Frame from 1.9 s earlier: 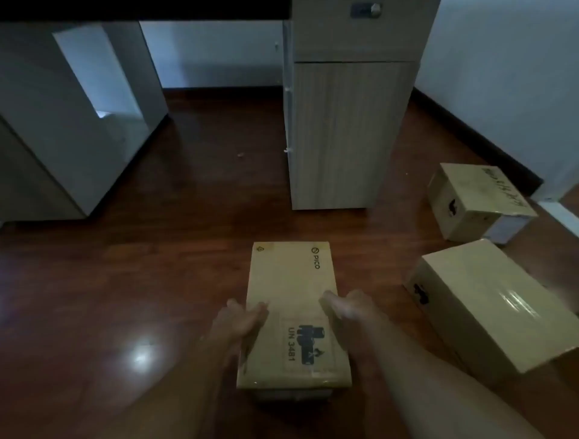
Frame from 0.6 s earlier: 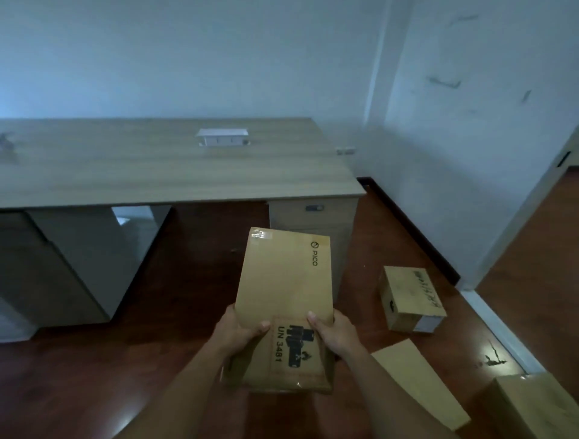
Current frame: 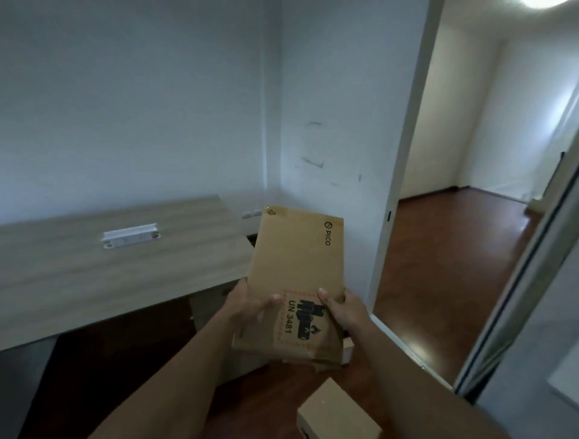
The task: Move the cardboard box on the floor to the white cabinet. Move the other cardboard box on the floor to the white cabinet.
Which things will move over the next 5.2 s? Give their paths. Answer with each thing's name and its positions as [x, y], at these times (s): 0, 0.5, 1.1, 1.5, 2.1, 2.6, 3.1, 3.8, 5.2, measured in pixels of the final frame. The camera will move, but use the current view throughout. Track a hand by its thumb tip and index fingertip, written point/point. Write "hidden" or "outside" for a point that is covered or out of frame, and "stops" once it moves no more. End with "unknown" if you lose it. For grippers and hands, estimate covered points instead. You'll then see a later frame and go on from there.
PICO cardboard box with UN 3481 label: [295, 285] [455, 303] outside outside outside outside outside stops
left hand: [282, 299]/[261, 284] [440, 308]/[417, 286] outside/[564, 355] outside/[576, 314] outside outside [534, 229]/[498, 246] [387, 221]/[366, 223] [332, 413]/[316, 435]
right hand: [317, 287]/[327, 289] [498, 316]/[510, 327] outside outside outside outside outside [417, 228]/[422, 236] [343, 405]/[355, 405]

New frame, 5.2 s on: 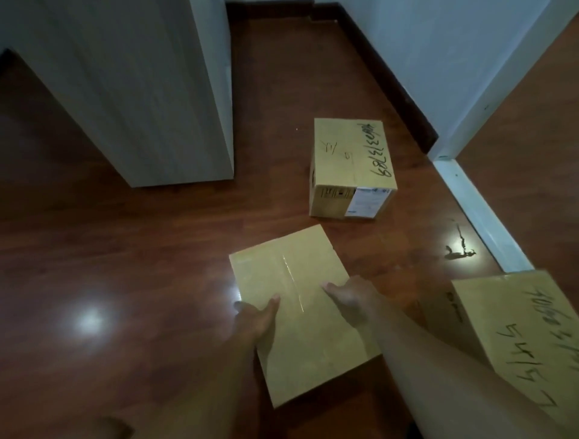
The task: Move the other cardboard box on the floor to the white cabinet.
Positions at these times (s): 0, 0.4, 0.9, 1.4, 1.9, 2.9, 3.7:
plain-topped cardboard box: [303, 312] [301, 291] [305, 274] hidden hidden hidden hidden
left hand: [286, 287]/[253, 303] [277, 279]/[253, 280] [281, 273]/[249, 261] unknown
right hand: [322, 279]/[350, 286] [323, 266]/[347, 274] [341, 258]/[359, 267] unknown

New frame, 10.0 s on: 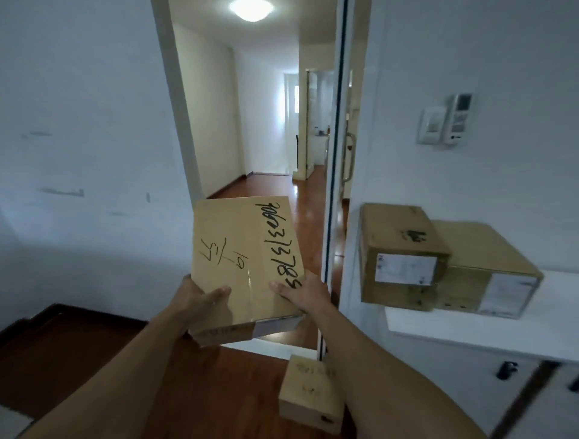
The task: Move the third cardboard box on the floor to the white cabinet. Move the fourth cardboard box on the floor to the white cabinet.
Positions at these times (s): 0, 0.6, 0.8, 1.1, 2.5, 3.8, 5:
cardboard box marked 19/57: [247, 268] [461, 312] [558, 341] outside [573, 296] [550, 276] [550, 276]
left hand: [231, 289]/[215, 279] [459, 350]/[410, 316] [571, 386]/[502, 341] outside [572, 267]/[539, 261] [515, 233]/[488, 229] [292, 280]/[276, 280]
right hand: [273, 286]/[288, 277] [529, 358]/[539, 349] outside outside outside [514, 244]/[513, 239] [317, 267]/[318, 273]

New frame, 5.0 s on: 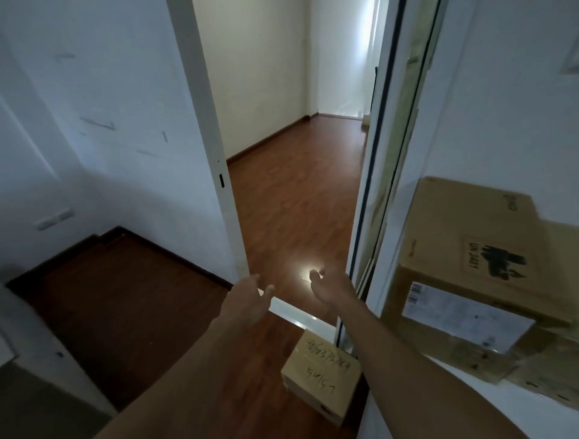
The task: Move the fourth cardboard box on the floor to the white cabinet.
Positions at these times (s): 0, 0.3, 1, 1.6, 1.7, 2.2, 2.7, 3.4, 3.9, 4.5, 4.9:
cardboard box marked 54/57: [321, 375] [321, 375] [321, 375] [290, 387] [288, 389] [284, 390] [271, 390] [225, 306] [132, 360] hidden hidden
left hand: [272, 284]/[257, 274] [278, 316]/[272, 318] [304, 389]/[292, 384] [284, 381]/[280, 389] [278, 380]/[273, 390] [273, 385]/[268, 390] [266, 405]/[255, 396] [220, 323]/[213, 312] [156, 332]/[167, 298] unknown
right hand: [316, 270]/[320, 274] [315, 313]/[320, 319] [328, 371]/[336, 366] [304, 373]/[309, 378] [310, 368]/[315, 371] [302, 385]/[315, 389] [288, 393]/[294, 396] [269, 312]/[276, 322] [247, 344]/[282, 340] unknown

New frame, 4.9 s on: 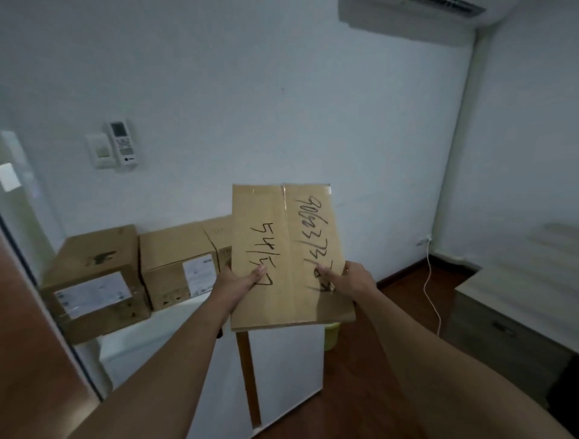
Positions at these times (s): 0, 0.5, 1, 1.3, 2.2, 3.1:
cardboard box marked 54/57: [288, 257] [337, 249] [326, 250] [320, 242] [306, 229] [288, 217]
left hand: [267, 264]/[249, 260] [324, 252]/[310, 253] [314, 241]/[304, 252] [305, 235]/[296, 247] [272, 231]/[244, 240] [214, 242]/[206, 245]
right hand: [316, 264]/[331, 271] [358, 250]/[369, 261] [339, 242]/[353, 252] [329, 231]/[342, 235] [288, 226]/[292, 220] [269, 232]/[267, 222]

